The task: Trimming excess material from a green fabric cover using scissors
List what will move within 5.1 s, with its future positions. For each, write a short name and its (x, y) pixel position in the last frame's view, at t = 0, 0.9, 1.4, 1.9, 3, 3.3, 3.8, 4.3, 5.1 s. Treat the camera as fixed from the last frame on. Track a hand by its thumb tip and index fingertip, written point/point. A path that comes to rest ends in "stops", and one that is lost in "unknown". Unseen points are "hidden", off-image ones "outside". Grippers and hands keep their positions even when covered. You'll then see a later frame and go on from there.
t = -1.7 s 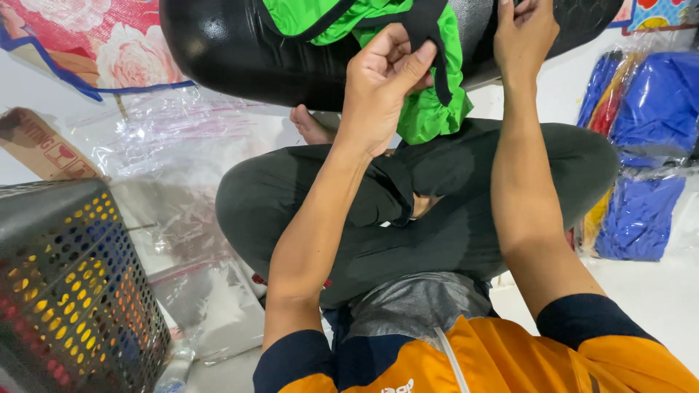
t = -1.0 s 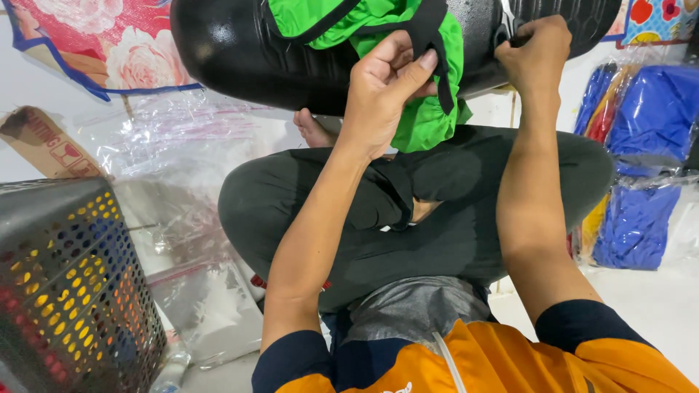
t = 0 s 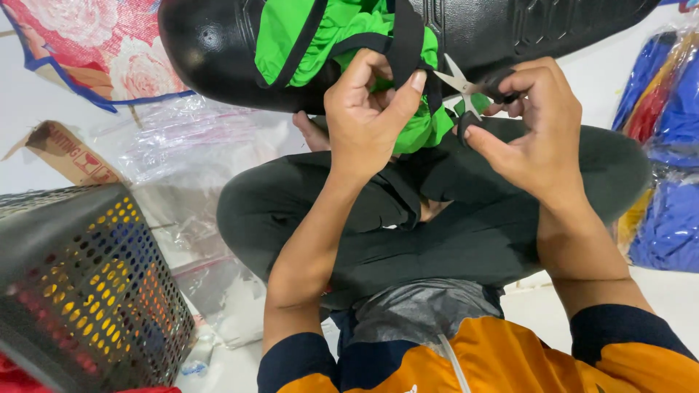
green fabric cover with black trim: (358, 49) (349, 46) (351, 59) (349, 54) (330, 62) (328, 66) (321, 71) (333, 63) (324, 66)
black-handled scissors: (466, 88) (460, 98) (467, 116) (507, 93) (458, 100) (457, 96) (454, 91) (448, 84) (466, 76)
left hand: (418, 82)/(398, 80) (410, 92)/(397, 86) (407, 109)/(392, 102) (405, 87)/(402, 79) (400, 88)/(383, 78) (402, 89)/(383, 80) (404, 93)/(383, 83) (398, 79)/(376, 81) (396, 76)/(379, 72)
right hand: (469, 126)/(504, 89) (479, 123)/(502, 92) (482, 126)/(500, 101) (492, 127)/(535, 77) (470, 132)/(498, 97) (468, 135)/(490, 98) (465, 129)/(489, 96) (457, 125)/(480, 89) (477, 119)/(505, 76)

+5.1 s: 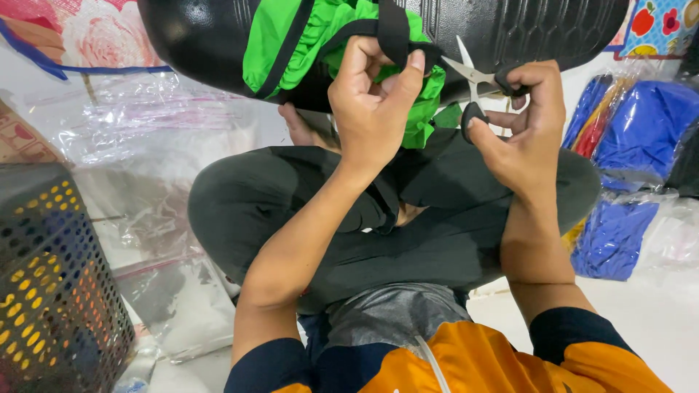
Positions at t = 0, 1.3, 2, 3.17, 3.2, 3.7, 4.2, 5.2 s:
green fabric cover with black trim: (344, 44) (348, 46) (344, 42) (337, 49) (337, 49) (335, 54) (331, 54) (327, 59)
black-handled scissors: (474, 76) (472, 68) (463, 68) (445, 65) (445, 65) (446, 69) (453, 61) (439, 73)
left hand: (418, 64)/(400, 58) (427, 72)/(407, 65) (418, 62)/(394, 68) (408, 60)/(390, 64) (407, 60)/(390, 62) (400, 53)/(386, 54) (392, 41)/(382, 38) (387, 45)/(378, 58)
right hand: (478, 121)/(511, 80) (477, 117)/(500, 76) (455, 101)/(504, 77) (438, 104)/(455, 83) (439, 104)/(456, 83) (448, 101)/(464, 85) (452, 99)/(486, 64) (447, 104)/(473, 72)

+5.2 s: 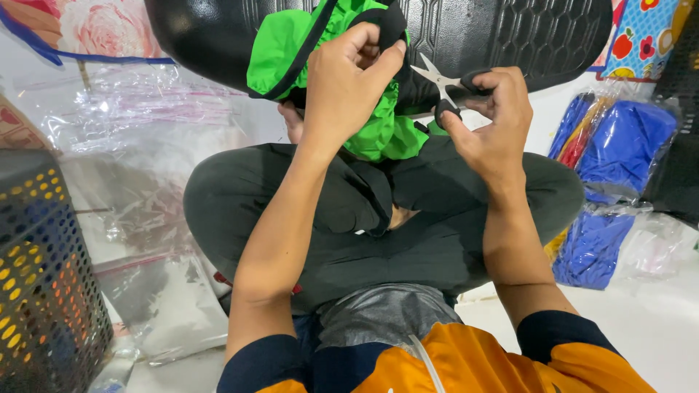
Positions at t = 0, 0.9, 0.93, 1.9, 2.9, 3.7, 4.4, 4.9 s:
black-handled scissors: (441, 81) (429, 101) (429, 102) (423, 102) (425, 103) (446, 91) (442, 87) (440, 88)
left hand: (398, 50)/(388, 62) (393, 70)/(369, 76) (392, 70)/(368, 76) (386, 76)/(367, 76) (383, 72)/(364, 75) (410, 45)/(396, 51) (419, 55)/(406, 54) (417, 54)/(405, 57)
right hand: (447, 111)/(474, 82) (445, 130)/(466, 94) (445, 130)/(466, 94) (437, 128)/(454, 98) (437, 131)/(449, 102) (442, 126)/(465, 101) stops

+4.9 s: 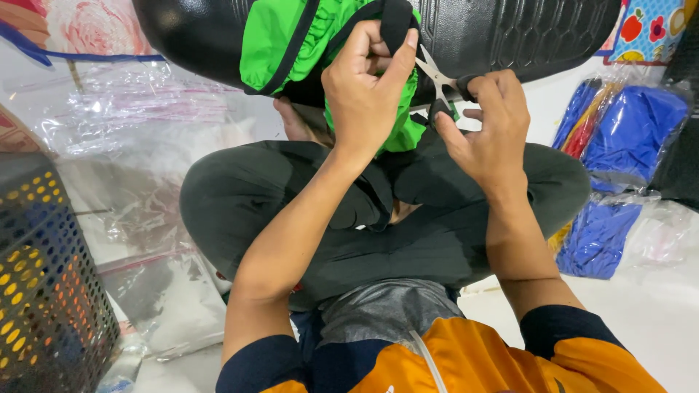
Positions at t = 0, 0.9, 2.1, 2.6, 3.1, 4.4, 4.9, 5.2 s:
black-handled scissors: (438, 77) (442, 73) (441, 73) (442, 72) (469, 61) (441, 66) stops
left hand: (413, 43)/(400, 46) (410, 43)/(401, 49) (412, 36)/(405, 44) (412, 38)/(404, 45) (405, 30)/(398, 42) (416, 37)/(404, 47) stops
right hand: (442, 113)/(462, 89) (446, 104)/(463, 86) (446, 103)/(461, 89) (449, 101)/(464, 87) (459, 97)/(481, 86) (445, 99)/(466, 78) stops

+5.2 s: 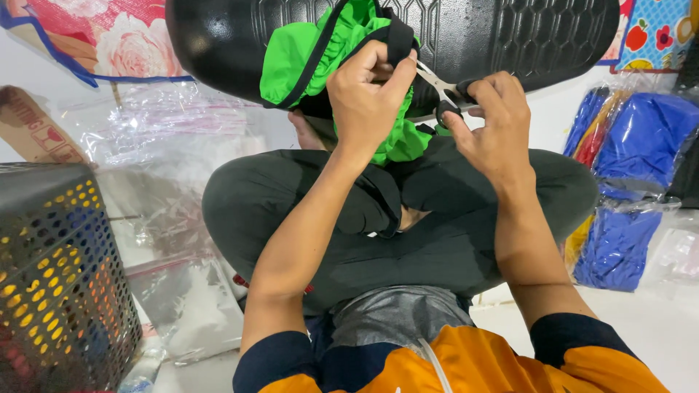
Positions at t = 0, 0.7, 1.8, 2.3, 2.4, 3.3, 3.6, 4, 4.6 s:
black-handled scissors: (440, 86) (449, 87) (434, 87) (431, 91) (431, 91) (433, 89) (432, 90) (436, 90) (465, 77)
left hand: (409, 60)/(402, 71) (407, 58)/(395, 76) (396, 50)/(384, 71) (400, 54)/(387, 69) (400, 54)/(389, 66) (395, 54)/(385, 74) (394, 54)/(388, 70) stops
right hand: (450, 116)/(462, 96) (456, 113)/(467, 100) (440, 120)/(457, 99) (436, 124)/(453, 107) (436, 124)/(452, 105) (439, 119)/(454, 107) (439, 117)/(453, 106) (440, 117)/(456, 107) (454, 107)/(476, 100)

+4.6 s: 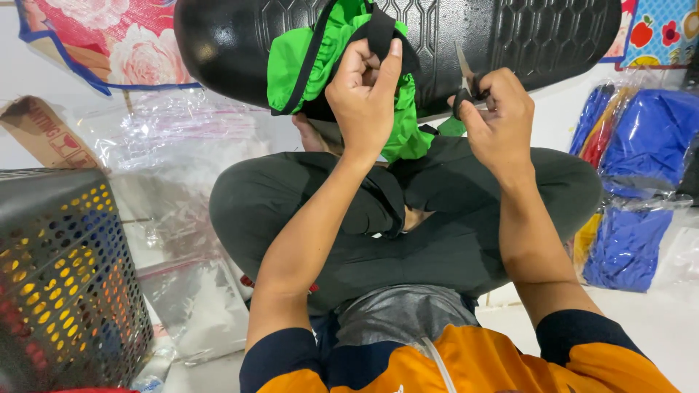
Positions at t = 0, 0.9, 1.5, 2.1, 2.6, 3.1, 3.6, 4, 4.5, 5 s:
black-handled scissors: (466, 74) (438, 87) (441, 87) (437, 90) (439, 88) (443, 89) (466, 74) (470, 64) (467, 60) (454, 74)
left hand: (395, 52)/(388, 66) (410, 62)/(399, 61) (407, 62)/(395, 62) (409, 65)/(398, 62) (408, 64)/(398, 64) (405, 61)/(394, 70) (400, 52)/(392, 56) (398, 51)/(392, 50) (418, 66)/(389, 31) (421, 71)/(393, 36)
right hand: (456, 104)/(478, 96) (444, 123)/(461, 97) (447, 120)/(463, 96) (445, 122)/(460, 102) (445, 118)/(461, 106) (447, 118)/(458, 106) (458, 101)/(475, 96) (464, 91)/(481, 87) (462, 88)/(478, 85) (459, 99)/(469, 89)

